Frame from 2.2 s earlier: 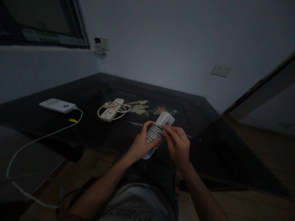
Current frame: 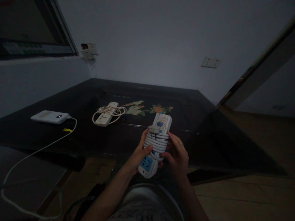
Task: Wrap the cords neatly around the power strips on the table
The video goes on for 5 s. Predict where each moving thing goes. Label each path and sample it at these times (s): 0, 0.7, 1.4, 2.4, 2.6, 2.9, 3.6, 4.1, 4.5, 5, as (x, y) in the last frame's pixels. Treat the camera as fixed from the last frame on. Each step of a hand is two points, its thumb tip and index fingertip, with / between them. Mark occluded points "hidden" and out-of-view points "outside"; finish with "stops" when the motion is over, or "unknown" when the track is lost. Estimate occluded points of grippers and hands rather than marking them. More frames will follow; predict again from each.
white power strip with blue sockets and wrapped cord: (156, 143) (155, 141) (155, 143) (155, 137) (158, 138) (150, 142) (152, 140) (154, 138) (177, 125) (192, 119)
left hand: (152, 145)/(149, 129) (155, 144)/(148, 127) (162, 152)/(151, 131) (147, 138)/(146, 127) (146, 138)/(150, 128) (143, 134)/(152, 130) (157, 152)/(151, 133) (160, 147)/(150, 132) (158, 137)/(157, 127) (154, 141)/(155, 138)
right hand: (161, 150)/(168, 134) (160, 148)/(166, 130) (164, 144)/(164, 134) (151, 152)/(163, 134) (156, 152)/(167, 135) (151, 156)/(159, 138) (154, 156)/(165, 138) (154, 154)/(164, 137) (177, 137)/(183, 125) (193, 127)/(196, 118)

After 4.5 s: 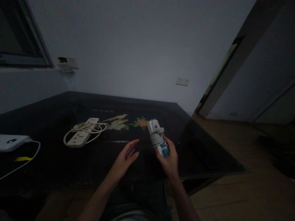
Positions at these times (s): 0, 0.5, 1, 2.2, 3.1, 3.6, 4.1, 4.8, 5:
white power strip with blue sockets and wrapped cord: (158, 138) (172, 130) (172, 130) (173, 134) stops
cream power strip with loose cord: (83, 132) (83, 132) (83, 132) (84, 133) (101, 134) (140, 147) stops
left hand: (139, 153)/(139, 142) (136, 158)/(138, 155) (136, 161)/(139, 156) (82, 124)/(79, 123) (98, 128)/(98, 127) (126, 138)/(128, 135) (125, 136)/(124, 138) (129, 138)/(127, 141) (129, 138)/(127, 141)
right hand: (159, 150)/(164, 138) (173, 138)/(176, 129) (172, 136)/(177, 129) (135, 146)/(130, 142) (113, 134)/(119, 125) (153, 145)/(154, 136) (144, 127)/(144, 130) (132, 138)/(137, 139) (133, 138)/(137, 139)

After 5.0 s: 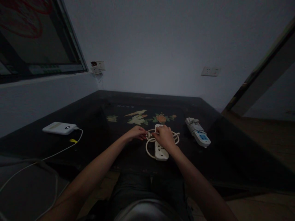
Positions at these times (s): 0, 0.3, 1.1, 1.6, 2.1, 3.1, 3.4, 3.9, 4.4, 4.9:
cream power strip with loose cord: (161, 143) (161, 143) (161, 143) (162, 144) (163, 144) (162, 145) (162, 144) (163, 143) (159, 141) (154, 139)
left hand: (149, 132)/(147, 135) (150, 133)/(148, 134) (149, 132)/(147, 132) (148, 141)/(152, 135) (151, 140)/(152, 136) (151, 136)/(152, 129) (152, 136)/(152, 128) (151, 138)/(152, 121) (147, 134)/(151, 127) (139, 130)/(146, 128)
right hand: (153, 133)/(156, 134) (154, 133)/(156, 134) (154, 132)/(156, 134) (157, 132)/(160, 134) (157, 132)/(160, 134) (157, 130)/(159, 132) (157, 129)/(159, 132) (162, 124)/(163, 130) (171, 125)/(170, 125) (171, 128)/(170, 128)

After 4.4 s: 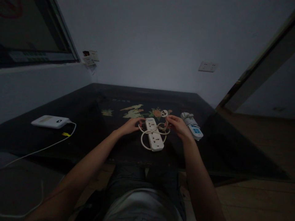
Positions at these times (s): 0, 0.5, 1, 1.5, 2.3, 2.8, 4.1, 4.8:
cream power strip with loose cord: (154, 134) (148, 133) (145, 140) (145, 140) (146, 139) (145, 137) stops
left hand: (142, 128)/(146, 121) (135, 124)/(142, 122) (139, 121)/(143, 120) (146, 136)/(149, 132) (148, 142)/(151, 134) (143, 138)/(146, 131) (157, 136)/(159, 136) (146, 146)/(145, 131)
right hand: (166, 118)/(165, 119) (166, 122)/(165, 122) (153, 135)/(154, 131) (162, 130)/(161, 131) (164, 137)/(164, 130) (162, 135)/(165, 127) (163, 138)/(160, 136) (160, 141)/(159, 136)

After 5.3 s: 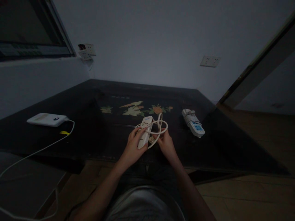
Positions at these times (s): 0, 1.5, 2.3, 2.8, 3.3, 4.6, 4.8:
cream power strip with loose cord: (145, 132) (147, 139) (147, 144) (143, 143) (142, 142) (148, 137) (148, 136)
left hand: (145, 143)/(147, 129) (151, 152)/(152, 138) (162, 135)/(164, 131) (155, 126)/(151, 125) (153, 127)/(152, 126) (153, 123)/(157, 124) (154, 122)/(157, 122)
right hand: (154, 135)/(158, 132) (190, 115)/(189, 110) (190, 131)/(195, 123) (187, 126)/(189, 123) (189, 123)/(200, 115) (170, 127)/(174, 125) (168, 133)/(168, 130)

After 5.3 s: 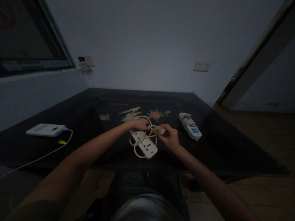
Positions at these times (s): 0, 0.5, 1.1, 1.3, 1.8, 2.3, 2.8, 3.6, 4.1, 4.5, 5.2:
cream power strip with loose cord: (144, 143) (145, 145) (146, 146) (147, 146) (148, 147) (148, 149) (151, 150) (147, 146) (146, 146) (149, 143) (158, 138)
left hand: (151, 129)/(148, 131) (151, 127)/(152, 128) (152, 128)/(152, 129) (152, 128)/(152, 128) (152, 129)/(153, 130) (152, 130)/(152, 131) (157, 134)/(156, 135) (149, 111)/(149, 110) (150, 103)/(150, 103) (133, 90)/(131, 91) (108, 96)/(108, 98)
right hand: (157, 132)/(157, 129) (153, 133)/(148, 127) (152, 141)/(147, 136) (154, 134)/(150, 129) (169, 127)/(162, 124) (166, 127)/(162, 126) (164, 111)/(162, 109) (145, 108)/(141, 107) (136, 143)/(138, 129) (143, 142)/(140, 128) (153, 137)/(150, 123)

